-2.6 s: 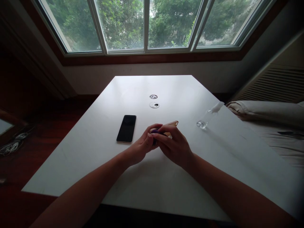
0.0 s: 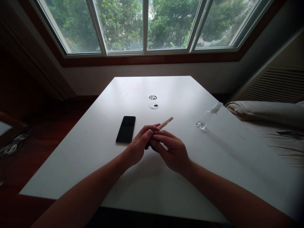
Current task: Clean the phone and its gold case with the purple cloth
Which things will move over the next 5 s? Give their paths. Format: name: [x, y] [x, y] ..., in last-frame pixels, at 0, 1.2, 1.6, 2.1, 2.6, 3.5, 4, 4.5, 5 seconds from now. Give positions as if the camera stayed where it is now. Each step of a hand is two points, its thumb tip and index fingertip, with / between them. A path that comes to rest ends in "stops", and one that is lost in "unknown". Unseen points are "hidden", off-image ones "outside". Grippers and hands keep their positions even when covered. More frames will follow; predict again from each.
gold phone case: [161, 126] [156, 126] [152, 123] [155, 125] [158, 134] [152, 133] [161, 151] [147, 139] [150, 150]
purple cloth: [151, 145] [163, 123] [170, 118] [182, 114] [171, 119] [165, 128] [166, 126] [174, 118] [161, 125]
left hand: [150, 130]/[158, 131] [149, 127]/[150, 124] [139, 120]/[141, 116] [141, 122]/[141, 118] [151, 133]/[147, 125] [155, 134]/[153, 129] [160, 151]/[160, 143] [148, 126]/[150, 129] [156, 133]/[159, 139]
right hand: [153, 143]/[149, 139] [166, 127]/[160, 126] [173, 120]/[171, 116] [185, 115]/[187, 113] [175, 118]/[173, 116] [160, 130]/[162, 127] [161, 129]/[163, 126] [172, 121]/[173, 117] [162, 132]/[157, 124]

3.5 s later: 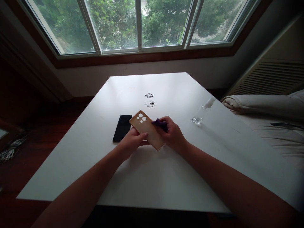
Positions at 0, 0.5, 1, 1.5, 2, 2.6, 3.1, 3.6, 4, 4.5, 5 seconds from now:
gold phone case: [148, 130] [156, 148] [143, 137] [146, 146] [136, 140] [147, 134] [139, 126] [146, 133] [146, 132] [144, 131] [146, 134]
cream phone with black screen: [123, 128] [123, 128] [123, 128] [123, 128] [123, 128] [123, 128] [123, 128] [123, 128] [123, 128] [123, 128] [125, 122]
purple cloth: [161, 125] [161, 123] [169, 114] [156, 121] [160, 127] [162, 118] [137, 138] [152, 124] [153, 121] [161, 116] [161, 117]
left hand: [150, 131]/[149, 126] [156, 147]/[156, 140] [144, 123]/[146, 126] [151, 130]/[155, 136] [150, 134]/[154, 138] [145, 125]/[155, 124] [133, 119]/[148, 123] [142, 123]/[148, 125] [150, 132]/[151, 126] [148, 130]/[147, 125] [136, 125]/[133, 119]
right hand: [155, 127]/[158, 124] [156, 126]/[159, 122] [166, 117]/[168, 113] [157, 128]/[152, 121] [154, 134]/[153, 129] [161, 121]/[158, 117] [140, 155]/[129, 140] [155, 127]/[150, 117] [156, 124]/[154, 115] [163, 119]/[161, 112] [162, 122]/[160, 113]

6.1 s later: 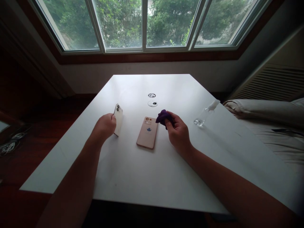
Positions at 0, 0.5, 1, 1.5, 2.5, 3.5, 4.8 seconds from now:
cream phone with black screen: [117, 120] [144, 124] [150, 130] [152, 130] [150, 130] [150, 137] [156, 140]
purple cloth: [164, 118] [170, 114] [164, 113] [166, 117] [147, 131] [163, 125] [164, 123]
left hand: [117, 116]/[118, 121] [139, 121]/[142, 122] [148, 123]/[149, 126] [152, 129]/[151, 128] [148, 124]/[148, 126] [149, 129]/[149, 131] [158, 135]/[156, 134]
right hand: [166, 120]/[167, 112] [172, 118]/[174, 108] [166, 122]/[162, 114] [164, 120]/[165, 114] [152, 141]/[143, 130] [163, 120]/[158, 119] [165, 120]/[161, 121]

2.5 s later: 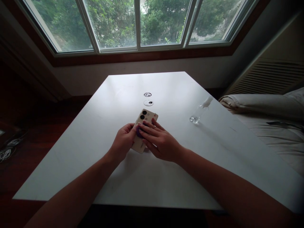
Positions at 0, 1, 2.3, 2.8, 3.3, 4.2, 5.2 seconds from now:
cream phone with black screen: [144, 130] [143, 137] [149, 140] [149, 144] [149, 153] [148, 150] [147, 146]
purple cloth: [140, 131] [157, 124] [158, 122] [157, 126] [153, 136] [160, 134] [169, 125]
left hand: [141, 124]/[142, 126] [143, 129]/[144, 131] [151, 135]/[150, 134] [150, 139]/[150, 139] [150, 142]/[151, 141] [147, 141]/[148, 140] [144, 136]/[146, 135]
right hand: [146, 141]/[136, 131] [156, 120]/[152, 118] [158, 119]/[155, 120] [156, 123]/[153, 125] [154, 134]/[151, 135] [158, 126]/[159, 135] [166, 117]/[160, 117]

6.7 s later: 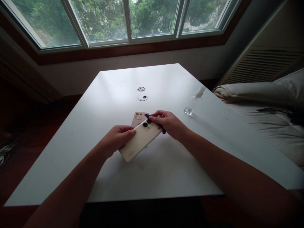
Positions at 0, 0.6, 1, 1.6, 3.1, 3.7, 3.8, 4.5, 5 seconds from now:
cream phone with black screen: [140, 140] [139, 139] [140, 142] [139, 142] [140, 134] [142, 131] [145, 131] [143, 138] [146, 138]
purple cloth: [156, 122] [152, 125] [149, 123] [148, 124] [157, 118] [154, 119] [157, 119] [155, 125] [158, 130]
left hand: [139, 131]/[139, 131] [138, 130]/[138, 130] [141, 132]/[142, 131] [140, 132]/[142, 131] [137, 126]/[139, 127] [137, 125]/[139, 124] [138, 127]/[141, 125] [135, 130]/[138, 138] [136, 136]/[138, 143]
right hand: [149, 118]/[150, 118] [149, 124]/[145, 123] [144, 122]/[144, 123] [143, 125]/[144, 124] [155, 109]/[152, 111] [155, 110]/[153, 118] [158, 110]/[156, 120] [152, 130]/[149, 126] [164, 128]/[159, 139]

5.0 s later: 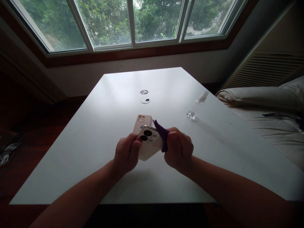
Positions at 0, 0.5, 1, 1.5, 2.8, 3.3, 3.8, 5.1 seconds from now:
cream phone with black screen: [149, 142] [145, 148] [155, 162] [144, 161] [145, 171] [143, 168] hidden [139, 155]
purple cloth: [161, 134] [156, 137] [147, 142] [161, 146] [159, 162] [159, 158] [159, 158] [154, 166]
left hand: [140, 140]/[140, 147] [137, 136]/[135, 146] [142, 147]/[143, 154] [130, 141]/[134, 156] [140, 141]/[133, 154] [136, 138]/[138, 155] unknown
right hand: [167, 133]/[162, 144] [154, 130]/[153, 137] [149, 134]/[145, 143] [154, 135]/[147, 132] [150, 154]/[141, 154] [151, 141]/[145, 153] [150, 142]/[145, 154] [155, 184]/[129, 136]

